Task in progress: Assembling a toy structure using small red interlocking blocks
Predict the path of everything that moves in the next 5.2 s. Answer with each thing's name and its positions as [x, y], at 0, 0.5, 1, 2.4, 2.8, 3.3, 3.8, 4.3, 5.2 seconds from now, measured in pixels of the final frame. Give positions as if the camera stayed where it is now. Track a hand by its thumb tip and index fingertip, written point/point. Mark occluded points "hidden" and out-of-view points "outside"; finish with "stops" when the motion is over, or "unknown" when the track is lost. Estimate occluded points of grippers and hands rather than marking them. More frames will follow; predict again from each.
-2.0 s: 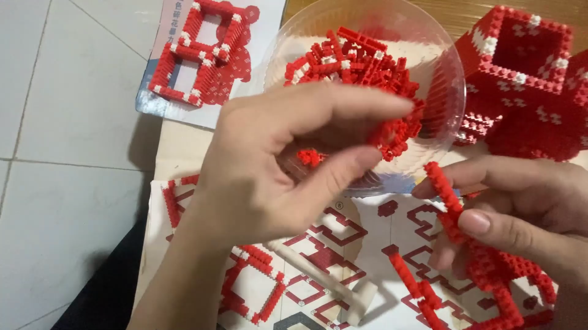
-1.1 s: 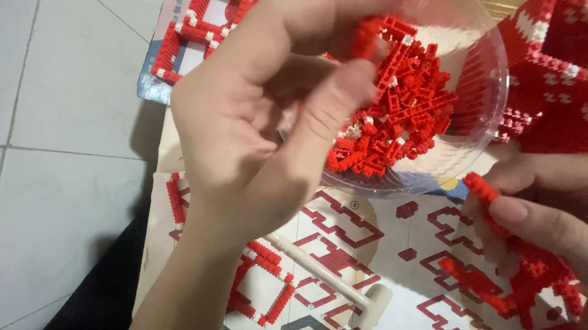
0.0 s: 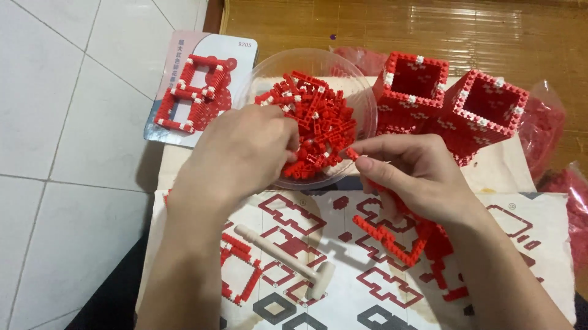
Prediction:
red U-shaped block frame: [404, 209] [404, 203] [398, 194] [405, 201] [398, 198] [385, 200] [413, 187] [401, 190] [410, 189]
left hand: [293, 155]/[284, 153] [287, 138]/[302, 140] [293, 125]/[291, 138] [368, 154]/[380, 131] [367, 148]/[380, 124] [359, 145]/[364, 130] [321, 144]/[353, 130] [320, 156]/[305, 143] [302, 140]/[309, 150]
right hand: [358, 164]/[346, 155] [364, 151]/[353, 145] [372, 148]/[355, 142] [392, 161]/[381, 145] [386, 163]/[381, 144] [372, 160]/[363, 143] [411, 113]/[387, 122] [392, 121]/[362, 120] [400, 105]/[357, 134]

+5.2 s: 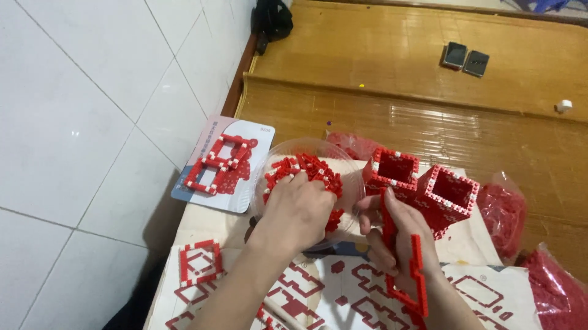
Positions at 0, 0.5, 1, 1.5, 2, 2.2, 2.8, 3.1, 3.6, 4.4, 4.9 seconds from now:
small red block cluster: hidden hidden hidden hidden hidden hidden [321, 199] [323, 200] [335, 211] hidden hidden
left hand: [308, 208]/[313, 218] [304, 209]/[312, 219] [302, 210]/[307, 221] [316, 211]/[317, 209] [331, 202]/[326, 203] [324, 210]/[321, 208] [317, 204]/[324, 196] [318, 209]/[327, 198] [333, 220]/[339, 214] [334, 206]/[341, 200] [322, 203]/[323, 202]
right hand: [386, 188]/[353, 207] [396, 193]/[358, 208] [394, 196]/[363, 209] [389, 202]/[359, 205] [381, 203]/[353, 204] [379, 203]/[351, 207] [388, 199]/[355, 206] [358, 225]/[355, 210] [345, 218]/[350, 209] [361, 205]/[357, 199] [347, 228]/[354, 210]

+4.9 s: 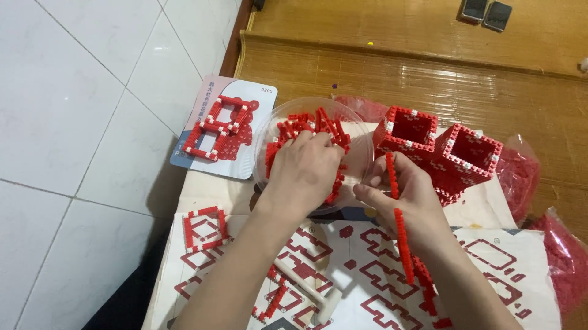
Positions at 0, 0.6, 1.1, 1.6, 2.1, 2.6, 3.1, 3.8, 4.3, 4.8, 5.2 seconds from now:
red U-shaped block frame: [400, 217] [408, 218] [396, 223] [402, 210] [398, 220] [397, 228] [396, 234] [391, 229] [390, 229] [396, 226] [410, 198]
left hand: [330, 166]/[330, 165] [331, 163]/[327, 164] [327, 161]/[322, 167] [333, 167]/[321, 172] [324, 169]/[317, 160] [368, 181]/[374, 174] [375, 184]/[378, 174] [373, 182]/[377, 171] [373, 188]/[369, 181] [369, 187]/[365, 178] [358, 175]/[366, 167]
right hand: [357, 190]/[364, 172] [362, 181]/[368, 177] [350, 195]/[361, 186] [408, 152]/[377, 173] [398, 174]/[371, 177] [386, 194]/[376, 161] [390, 203]/[378, 175] [386, 202]/[379, 174] [389, 202]/[383, 177] [401, 188]/[386, 166] [447, 151]/[431, 145]

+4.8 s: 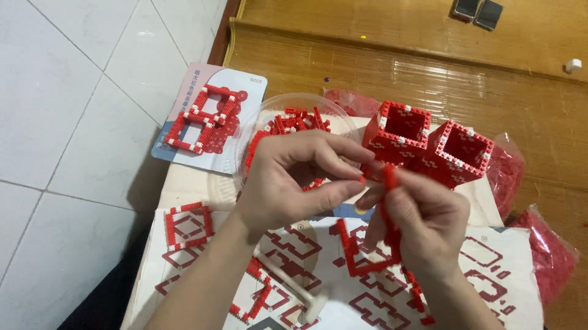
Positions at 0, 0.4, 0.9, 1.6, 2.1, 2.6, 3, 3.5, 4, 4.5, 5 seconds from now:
red U-shaped block frame: [386, 231] [401, 201] [391, 206] [396, 190] [402, 215] [396, 250] [376, 220] [370, 214] [366, 209] [363, 206] [364, 204]
tiny red block: [362, 179] [355, 175] [365, 184] hidden hidden hidden [346, 160] [357, 164] [366, 165] hidden hidden
left hand: [360, 192]/[356, 181] [348, 178]/[357, 170] [364, 192]/[365, 180] [334, 163]/[332, 154] [280, 114]/[282, 96] [314, 146]/[315, 130] [348, 170]/[346, 150] [355, 172]/[352, 154] [357, 179]/[359, 162] [358, 174]/[360, 158] [360, 166]/[366, 149]
right hand: [393, 192]/[377, 167] [440, 153]/[424, 146] [429, 161]/[409, 147] [353, 209]/[374, 193] [395, 267]/[370, 194] [386, 237]/[383, 244] [376, 207]/[366, 179] [375, 198]/[381, 148] [372, 204]/[385, 159] [372, 199]/[378, 159] [371, 195]/[378, 154]

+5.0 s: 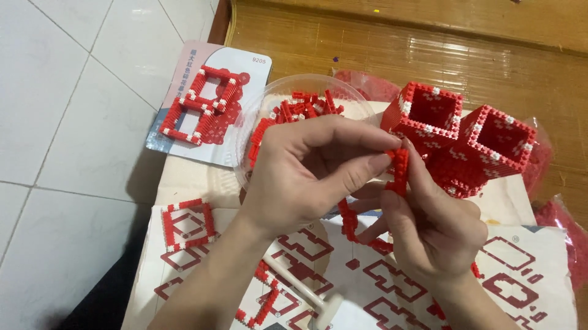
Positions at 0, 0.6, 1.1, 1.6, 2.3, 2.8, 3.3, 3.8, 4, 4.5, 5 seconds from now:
red U-shaped block frame: [388, 207] [391, 209] [386, 207] [393, 211] [388, 193] [394, 207] [397, 209] [365, 203] [386, 210] [386, 212] [383, 203]
left hand: [386, 164]/[394, 143] [392, 171]/[397, 152] [386, 167]/[392, 151] [391, 176]/[397, 159] [391, 158]/[393, 146] [391, 162]/[404, 141] [393, 138]/[407, 120] [380, 121]/[395, 108] [370, 148]/[386, 140] [376, 159]/[390, 153] [368, 158]/[386, 150]
right hand: [393, 194]/[404, 146] [393, 196]/[408, 154] [396, 193]/[402, 157] [399, 197]/[410, 158] [396, 179]/[406, 148] [423, 193]/[433, 163] [425, 207]/[420, 164] unknown

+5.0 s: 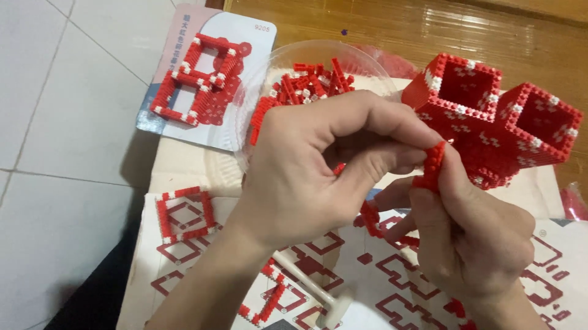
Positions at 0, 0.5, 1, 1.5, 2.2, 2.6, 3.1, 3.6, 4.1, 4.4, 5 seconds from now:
red U-shaped block frame: [413, 202] [415, 196] hidden hidden [408, 238] [395, 226] [408, 219] [422, 227] [422, 230] stops
small red block: hidden hidden hidden hidden hidden hidden [364, 118] [438, 172] [448, 170] [451, 168] [450, 160]
left hand: [402, 148]/[428, 140] [412, 153]/[414, 142] [326, 126]/[313, 127] [301, 119]/[299, 145] [283, 108]/[322, 107] [291, 123]/[295, 140] [371, 131]/[361, 122] [433, 186]/[438, 163] [437, 179]/[444, 166] [438, 181]/[445, 164] [450, 166]/[466, 162]
right hand: [428, 183]/[442, 151] [424, 177]/[412, 145] unknown

